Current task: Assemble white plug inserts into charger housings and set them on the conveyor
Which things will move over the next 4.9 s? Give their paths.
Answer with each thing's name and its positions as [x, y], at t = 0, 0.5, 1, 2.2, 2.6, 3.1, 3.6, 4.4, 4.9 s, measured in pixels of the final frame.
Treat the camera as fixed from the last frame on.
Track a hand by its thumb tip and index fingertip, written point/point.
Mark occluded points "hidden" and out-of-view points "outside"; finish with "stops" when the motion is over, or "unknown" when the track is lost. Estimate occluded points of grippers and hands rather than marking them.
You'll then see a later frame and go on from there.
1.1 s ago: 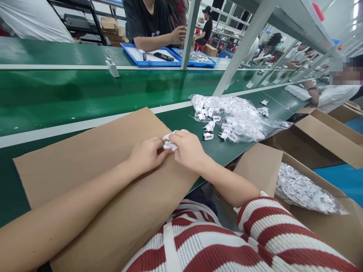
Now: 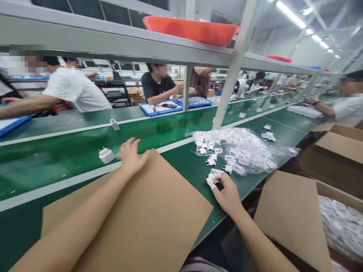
white plug insert: [213, 178] [206, 175] [208, 179] stops
right hand: [213, 183]/[212, 181] [207, 182]/[204, 177] [212, 184]/[209, 173] [214, 184]/[208, 177] stops

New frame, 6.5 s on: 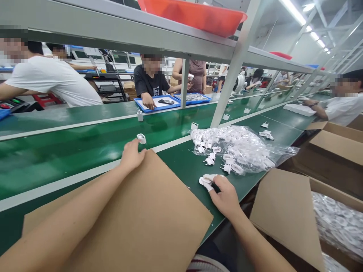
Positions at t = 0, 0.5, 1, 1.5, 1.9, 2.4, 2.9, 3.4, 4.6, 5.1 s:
white charger housing: [141, 138] [151, 137] [179, 192] [164, 193] [166, 192] [173, 192] [122, 143] [114, 145] [81, 162] [81, 162]
white charger housing: [195, 127] [195, 127] [195, 127] [195, 127] [195, 127] [195, 127] [195, 127] [195, 127] [169, 175] [172, 187]
white plug insert: [205, 181] [206, 180] [203, 180] [179, 177] [179, 176] hidden hidden hidden hidden hidden
white plug insert: [210, 159] [210, 159] [210, 159] [210, 159] [210, 159] [210, 159] [205, 163] [205, 168] [212, 175] [196, 175]
left hand: [145, 149]/[140, 140] [148, 140]/[143, 137] [179, 183]/[177, 174] [183, 188]/[180, 182] [181, 187]/[179, 184] [179, 182]/[174, 181] [128, 145]/[120, 145] [126, 143]/[100, 137] [170, 173]/[167, 168] [179, 189]/[177, 179]
right hand: [211, 184]/[205, 180] [209, 183]/[203, 178] [200, 182]/[204, 176] [185, 180]/[178, 177] [188, 183]/[180, 179] [185, 181]/[180, 166] [206, 175]/[202, 168] [212, 177]/[207, 170] [207, 175]/[213, 172] [195, 177]/[196, 169]

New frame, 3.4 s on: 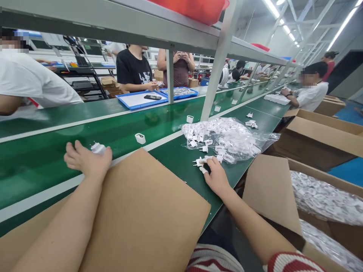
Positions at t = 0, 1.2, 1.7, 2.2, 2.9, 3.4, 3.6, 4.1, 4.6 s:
white charger housing: [98, 150] [59, 173] [59, 173] [59, 173] hidden hidden hidden hidden hidden
white charger housing: [140, 138] [158, 170] [169, 180] [168, 182] [168, 183] [166, 184] [166, 184] [163, 175] [135, 170]
white plug insert: [200, 162] [207, 168] [192, 170] [183, 179] [175, 178] [169, 177] [169, 176] hidden hidden
left hand: [113, 146]/[80, 141] [165, 171]/[161, 167] [176, 186]/[172, 177] [176, 188]/[173, 177] [176, 188]/[173, 179] [175, 189]/[172, 185] [174, 188]/[172, 185] [165, 176]/[160, 176] unknown
right hand: [207, 170]/[202, 164] [202, 169]/[208, 165] [191, 173]/[191, 164] [179, 179]/[184, 172] [179, 178]/[174, 172] [180, 182]/[169, 180] [179, 182]/[168, 180] [184, 171]/[177, 161] [215, 160]/[206, 152]

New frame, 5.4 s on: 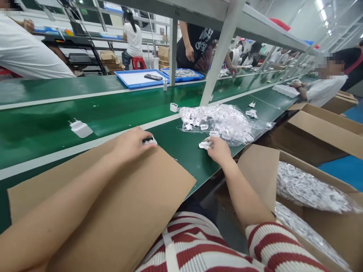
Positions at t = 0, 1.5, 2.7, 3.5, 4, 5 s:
white charger housing: [150, 141] [157, 153] [95, 120] [72, 132] stops
white charger housing: [174, 107] [174, 107] [174, 107] [153, 130] [160, 157] [160, 157]
white plug insert: [205, 144] [163, 149] hidden hidden hidden hidden
white plug insert: hidden [208, 146] [198, 148] [207, 146] [174, 153] [163, 152]
left hand: [154, 143]/[151, 138] [166, 159]/[165, 152] [109, 120]/[85, 108] [153, 135]/[145, 130] [167, 161]/[165, 154] [165, 161]/[158, 164]
right hand: [210, 149]/[206, 142] [171, 153]/[164, 153] [202, 153]/[196, 145] [201, 148]/[201, 145] [172, 154]/[173, 149] [164, 157]/[163, 158]

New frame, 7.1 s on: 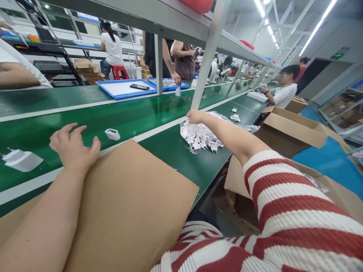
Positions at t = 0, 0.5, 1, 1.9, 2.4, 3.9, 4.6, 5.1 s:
white charger housing: [112, 134] [103, 137] [118, 148] [158, 178] [153, 180] [92, 139] [32, 157] [32, 157]
white plug insert: hidden hidden [200, 151] [176, 165] [157, 172] hidden hidden hidden
clear bag of plug inserts: [203, 133] [205, 133] [210, 136] stops
left hand: [101, 141]/[86, 128] [108, 143]/[99, 133] unknown
right hand: [187, 123]/[186, 121] [190, 119]/[190, 118] [207, 148]/[200, 150] [174, 168]/[176, 161] [159, 175]/[154, 173] [199, 155]/[194, 149] [198, 155]/[197, 154] [199, 157]/[197, 155]

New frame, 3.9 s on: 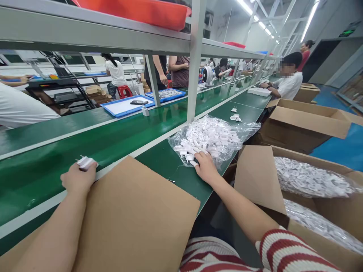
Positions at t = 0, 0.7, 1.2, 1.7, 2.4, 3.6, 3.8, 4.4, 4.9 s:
white charger housing: [86, 162] [14, 194] [14, 194] [14, 194] [14, 194] hidden hidden hidden hidden
left hand: [101, 160]/[87, 164] [106, 161]/[103, 156] [108, 163]/[108, 165] [111, 163]/[112, 168] [113, 165]/[114, 166] [113, 165]/[115, 166] [113, 165]/[113, 161] [113, 165]/[114, 166] [112, 165]/[114, 166]
right hand: [197, 162]/[192, 157] [196, 163]/[194, 162] [198, 165]/[196, 163] [197, 166]/[191, 161] [195, 162]/[192, 162] [197, 165]/[194, 161] [195, 166]/[192, 160] [195, 166]/[196, 165] [195, 164]/[194, 161]

